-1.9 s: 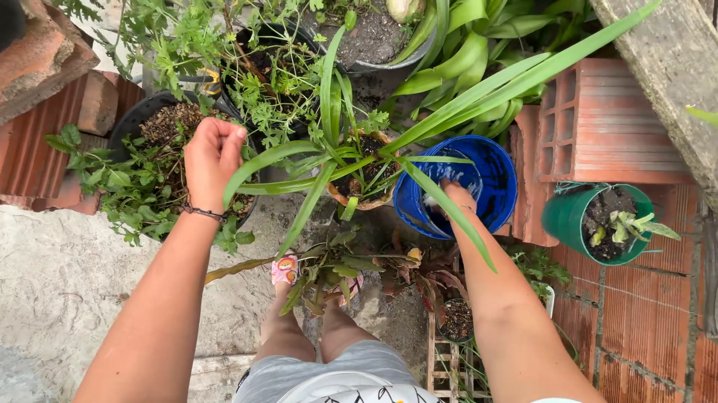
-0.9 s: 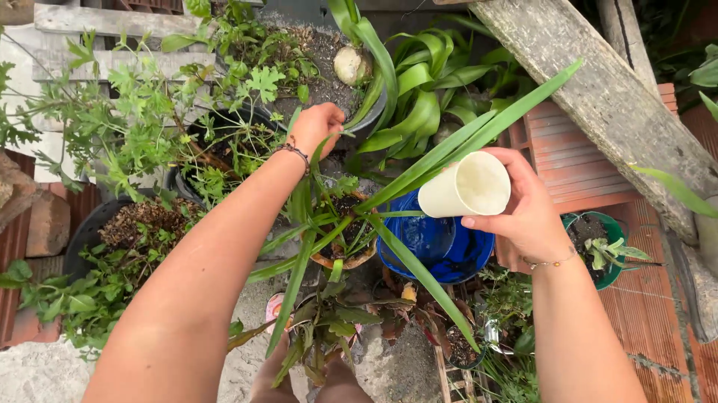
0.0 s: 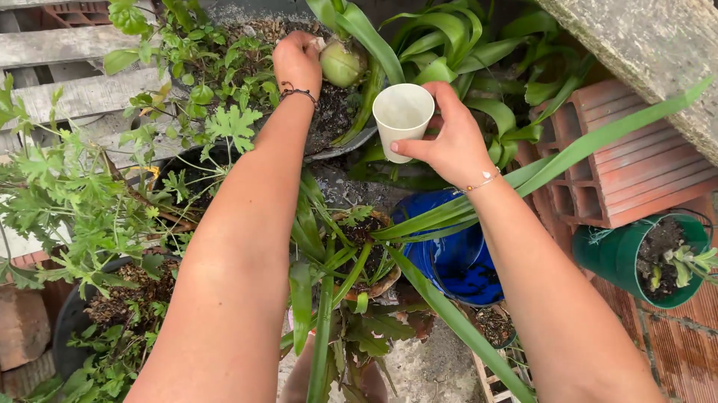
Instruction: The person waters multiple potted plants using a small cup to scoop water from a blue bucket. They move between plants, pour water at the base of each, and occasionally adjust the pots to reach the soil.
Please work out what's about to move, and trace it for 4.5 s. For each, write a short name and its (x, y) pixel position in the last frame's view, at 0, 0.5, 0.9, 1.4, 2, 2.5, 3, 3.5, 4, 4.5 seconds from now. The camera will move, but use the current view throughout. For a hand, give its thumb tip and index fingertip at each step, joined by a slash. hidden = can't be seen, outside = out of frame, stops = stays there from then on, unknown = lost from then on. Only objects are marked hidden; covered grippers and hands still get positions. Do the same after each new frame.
small white paper cup: (403, 120) (410, 130) (411, 129) (411, 127) (394, 105) (400, 48) (400, 96) (410, 53) (359, 118) (357, 91)
left hand: (315, 46)/(314, 38) (366, 50)/(343, 20) (365, 36)/(345, 19) (358, 26)/(341, 12) (345, 54)/(340, 31) (320, 42)/(312, 45) (352, 85)/(342, 89) (315, 39)/(318, 64) (240, 103)/(236, 101) (254, 104)/(248, 106)
right hand: (393, 149)/(414, 99) (402, 157)/(418, 109) (403, 156)/(418, 109) (403, 156)/(420, 108) (386, 130)/(410, 77) (385, 76)/(424, 15) (390, 120)/(416, 56) (394, 82)/(435, 20) (364, 152)/(361, 85) (347, 120)/(365, 48)

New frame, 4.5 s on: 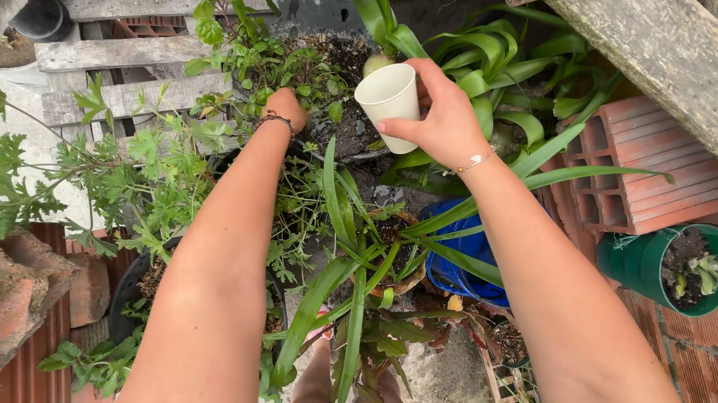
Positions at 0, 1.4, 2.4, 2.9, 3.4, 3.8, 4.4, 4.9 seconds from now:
small white paper cup: (390, 104) (447, 97) (495, 176) (513, 207) (444, 152) (513, 223) (551, 273) (550, 171)
left hand: (296, 114)/(290, 116) (289, 22)/(277, 28) (325, 76)/(329, 89) (346, 121)/(355, 120) (367, 130)/(380, 131) (401, 102)/(391, 119) (523, 124)/(517, 116) (502, 164)/(513, 135)
right hand: (380, 129)/(400, 68) (435, 128)/(469, 62) (454, 246)/(448, 216) (502, 237)/(516, 182) (427, 176)/(465, 130) (489, 243)/(540, 207) (531, 290)/(573, 255) (539, 162)/(585, 151)

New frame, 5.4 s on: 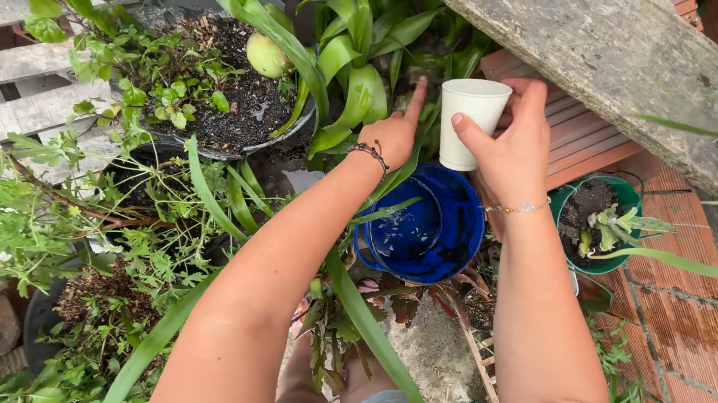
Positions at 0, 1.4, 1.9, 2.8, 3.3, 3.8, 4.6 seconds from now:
small white paper cup: (470, 120) (398, 221) (380, 221) (452, 259) (280, 359) outside outside
left hand: (406, 132)/(418, 82) (374, 97)/(375, 89) (369, 101)/(368, 100) (191, 246)/(210, 282) outside outside outside
right hand: (456, 115)/(505, 81) (395, 232)/(407, 200) (380, 236)/(384, 201) (437, 285)/(470, 241) (289, 401)/(285, 319) outside outside

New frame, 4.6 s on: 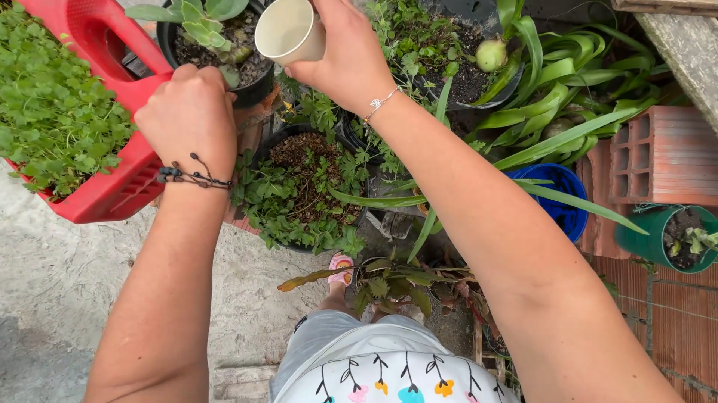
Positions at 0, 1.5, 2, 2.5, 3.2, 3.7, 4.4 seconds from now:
small white paper cup: (291, 31) (37, 57) hidden hidden (589, 237) (485, 232) (496, 199)
left hand: (230, 97)/(213, 95) (7, 154)/outside (9, 159)/outside (140, 120)/(146, 130) (437, 181)/(436, 181) (430, 247)/(427, 244) (346, 263)/(343, 259)
right hand: (292, 65)/outside (51, 64)/(66, 42) unknown

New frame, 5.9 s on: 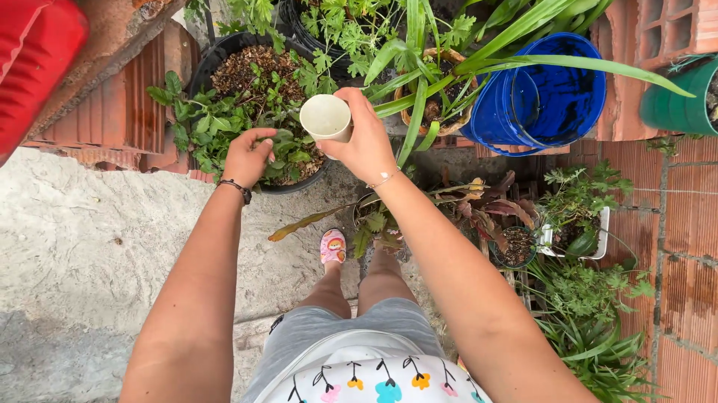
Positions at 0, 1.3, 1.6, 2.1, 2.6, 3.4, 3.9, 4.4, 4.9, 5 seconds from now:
small white paper cup: (326, 122) (323, 164) (308, 115) (469, 75) (597, 136) (485, 152) (518, 141) (659, 236) outside outside
left hand: (270, 144)/(275, 135) (278, 166)/(278, 147) (284, 146)/(283, 133) (287, 126)/(290, 150) (262, 96)/(271, 113) (242, 96)/(233, 98) (316, 44)/(318, 65) (532, 98)/(535, 109) (611, 180)/(619, 187) (623, 195)/(633, 199)
right hand: (318, 147)/(335, 100) (325, 186)/(319, 141) (293, 129)/(279, 101) (445, 115)/(509, 42) (576, 139)/(626, 114) (494, 164)/(486, 137) (511, 166)/(526, 127) (631, 254)/(676, 231) outside outside

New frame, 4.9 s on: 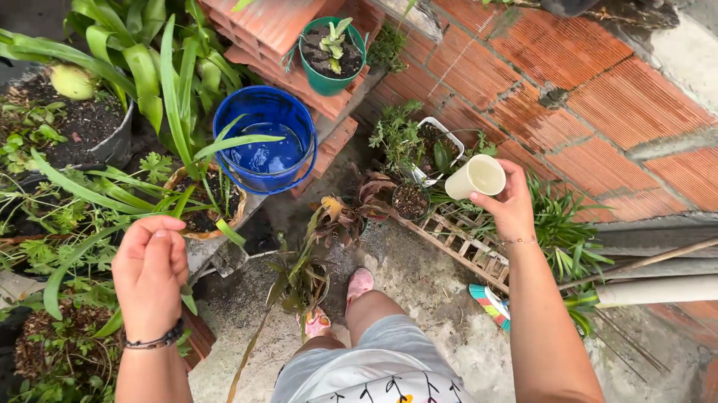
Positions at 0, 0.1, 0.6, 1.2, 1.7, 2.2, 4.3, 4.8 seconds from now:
small white paper cup: (477, 178) (487, 179) (435, 144) (269, 99) (345, 123) (436, 141) outside hidden
left hand: (165, 230)/(177, 226) (192, 222)/(203, 215) (246, 197)/(257, 192) (263, 162)/(260, 151) (286, 162)/(290, 158) (336, 161)/(345, 162) outside outside
right hand: (469, 197)/(492, 164) (479, 197)/(502, 165) (433, 167)/(445, 127) (259, 117)/(268, 68) (342, 146)/(351, 101) (429, 156)/(439, 129) outside unknown

